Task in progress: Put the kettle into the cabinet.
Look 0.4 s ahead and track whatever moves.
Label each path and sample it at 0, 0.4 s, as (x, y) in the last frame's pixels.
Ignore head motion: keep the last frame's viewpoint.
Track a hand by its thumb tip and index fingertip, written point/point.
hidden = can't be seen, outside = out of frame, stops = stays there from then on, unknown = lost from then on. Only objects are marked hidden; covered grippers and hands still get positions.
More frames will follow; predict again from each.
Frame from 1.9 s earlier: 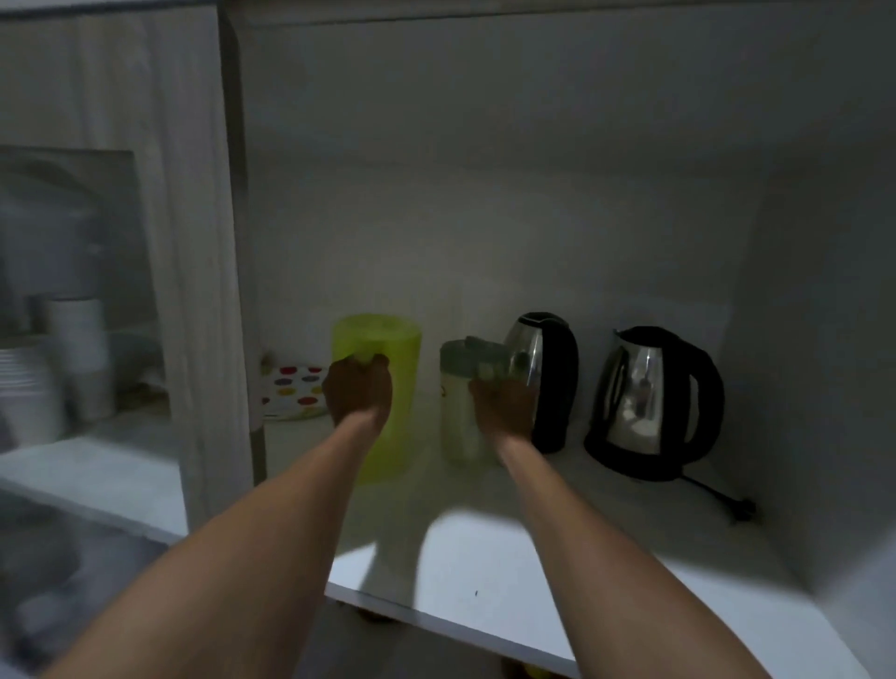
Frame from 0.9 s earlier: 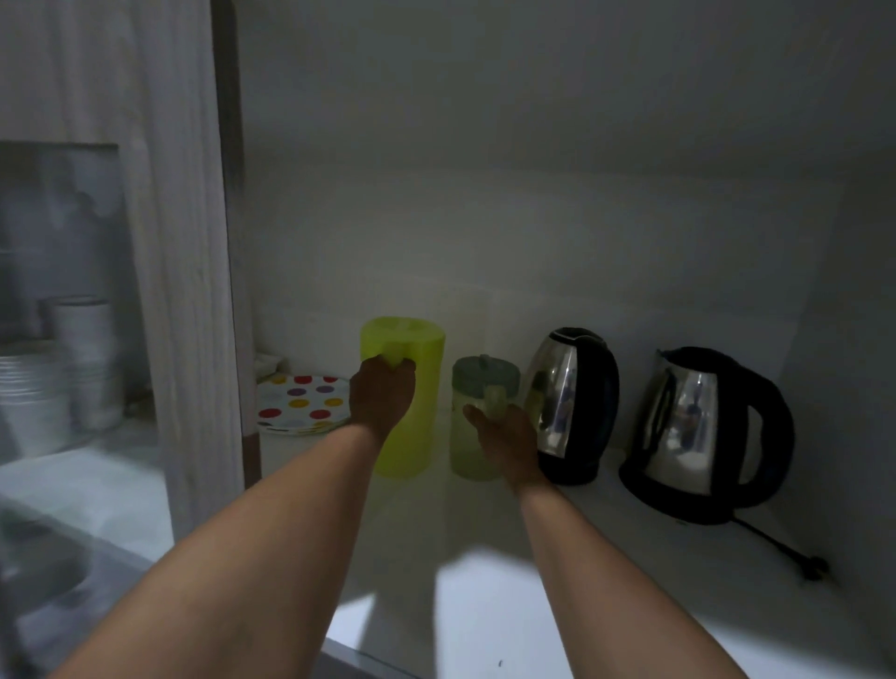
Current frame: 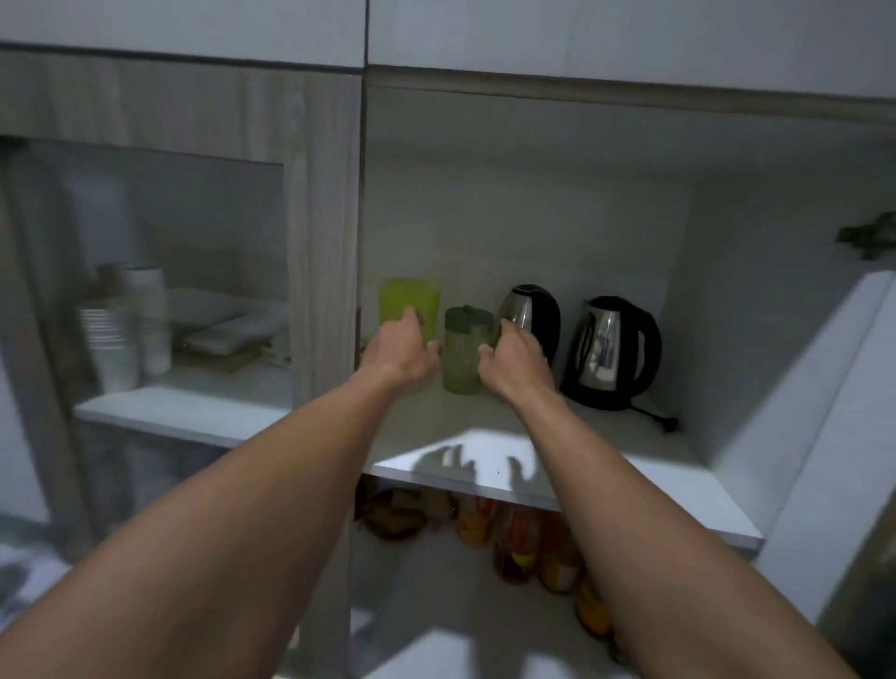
left hand: (436, 339)/(416, 320) (248, 334)/(232, 323)
right hand: (487, 346)/(502, 329) (367, 351)/(396, 314)

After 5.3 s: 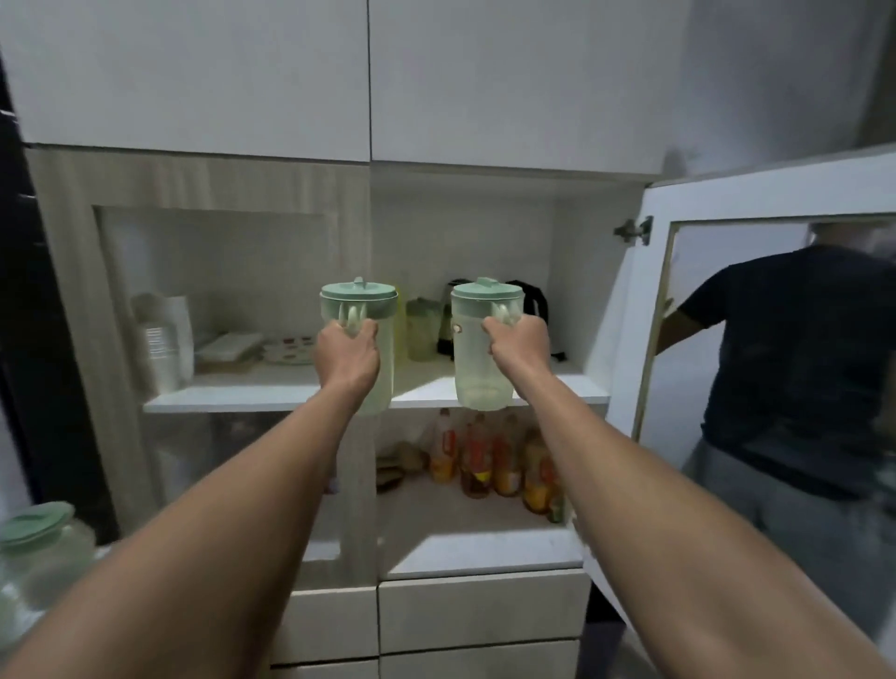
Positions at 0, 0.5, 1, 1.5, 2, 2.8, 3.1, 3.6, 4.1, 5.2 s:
clear pitcher with green lid: (358, 344) (443, 327) (436, 325) (427, 335) stops
clear pitcher with green lid: (486, 343) (536, 331) (513, 325) (483, 338) (474, 338) stops
left hand: (366, 322)/(368, 335) (450, 306)/(449, 317) (442, 307)/(441, 317) (429, 322)/(429, 327) (430, 328)/(430, 336) (435, 322)/(412, 336) (444, 309)/(420, 312) (373, 329)/(347, 316) (173, 411)/(127, 396) (41, 571)/outside
right hand: (486, 322)/(487, 337) (541, 313)/(543, 325) (515, 310)/(517, 319) (486, 320)/(484, 326) (474, 328)/(475, 332) (464, 322)/(478, 329) (478, 313)/(496, 312) (409, 320)/(418, 298) (252, 383)/(261, 356) (74, 541)/(93, 517)

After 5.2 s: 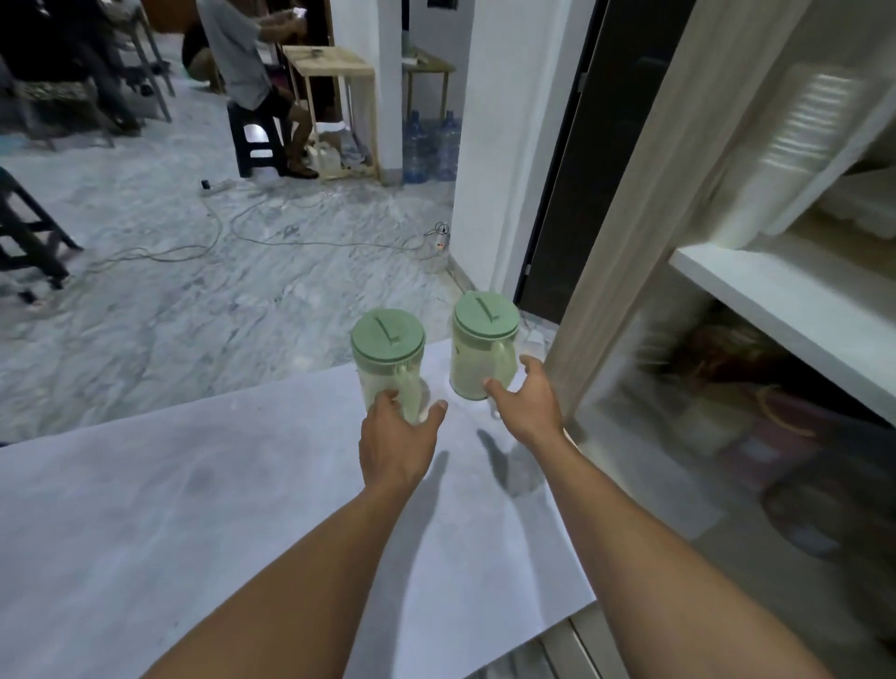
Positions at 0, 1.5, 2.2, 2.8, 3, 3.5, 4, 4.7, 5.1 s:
clear pitcher with green lid: (388, 364) (354, 285) hidden hidden hidden hidden hidden hidden hidden
clear pitcher with green lid: (484, 346) (590, 328) hidden hidden hidden hidden hidden hidden hidden
left hand: (442, 398)/(399, 392) (357, 302)/(357, 321) unknown
right hand: (487, 379)/(520, 358) (582, 339)/(577, 362) unknown

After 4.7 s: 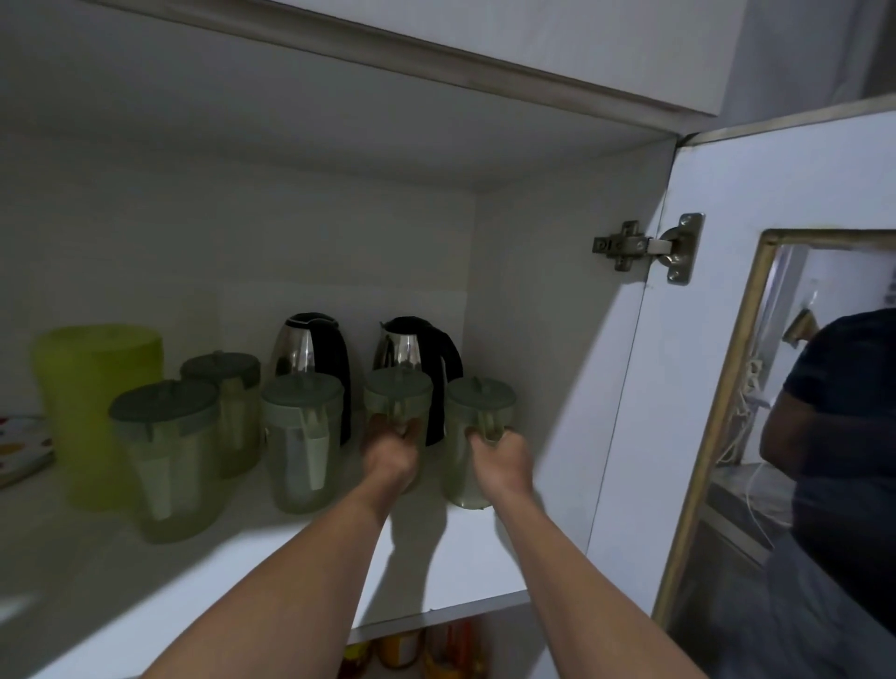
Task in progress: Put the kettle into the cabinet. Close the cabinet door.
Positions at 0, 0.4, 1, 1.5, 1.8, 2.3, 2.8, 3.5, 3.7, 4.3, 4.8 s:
clear pitcher with green lid: (398, 424) (400, 431) (387, 448) stops
clear pitcher with green lid: (477, 441) (480, 445) (466, 510) stops
glass-panel cabinet door: (777, 427) (777, 427) (777, 427) (777, 427) (777, 427) (841, 531) (855, 608) (563, 614) (464, 569) (405, 460) (399, 416)
left hand: (414, 418)/(389, 425) (409, 421)/(373, 431) (514, 421)/(475, 381) unknown
right hand: (470, 431)/(474, 444) (473, 425)/(507, 425) (671, 478)/(681, 440) unknown

